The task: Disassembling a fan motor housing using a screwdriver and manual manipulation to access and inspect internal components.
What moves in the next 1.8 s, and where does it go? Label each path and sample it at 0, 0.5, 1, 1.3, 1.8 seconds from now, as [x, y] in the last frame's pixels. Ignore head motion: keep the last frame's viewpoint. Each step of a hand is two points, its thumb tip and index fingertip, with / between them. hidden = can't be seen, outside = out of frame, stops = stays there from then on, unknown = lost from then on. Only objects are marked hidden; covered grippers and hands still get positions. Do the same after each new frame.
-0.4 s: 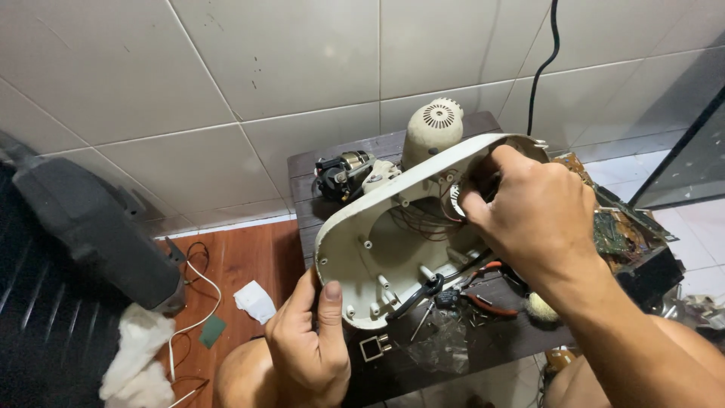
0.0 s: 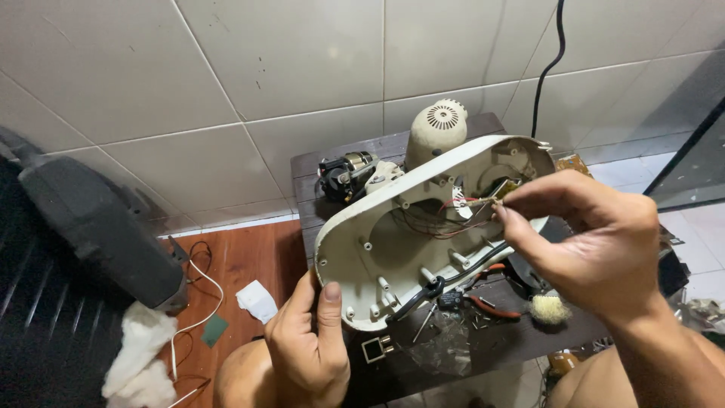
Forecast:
small green circuit board with red wires: [485, 202] [476, 253] [476, 263] [480, 268] [484, 263]
left hand: [332, 290]/[335, 262] [332, 295]/[332, 266] [331, 301]/[332, 269] stops
right hand: [507, 216]/[511, 198] [511, 285]/[504, 262] [503, 288]/[514, 277] [501, 289]/[511, 269] [504, 281]/[509, 264]

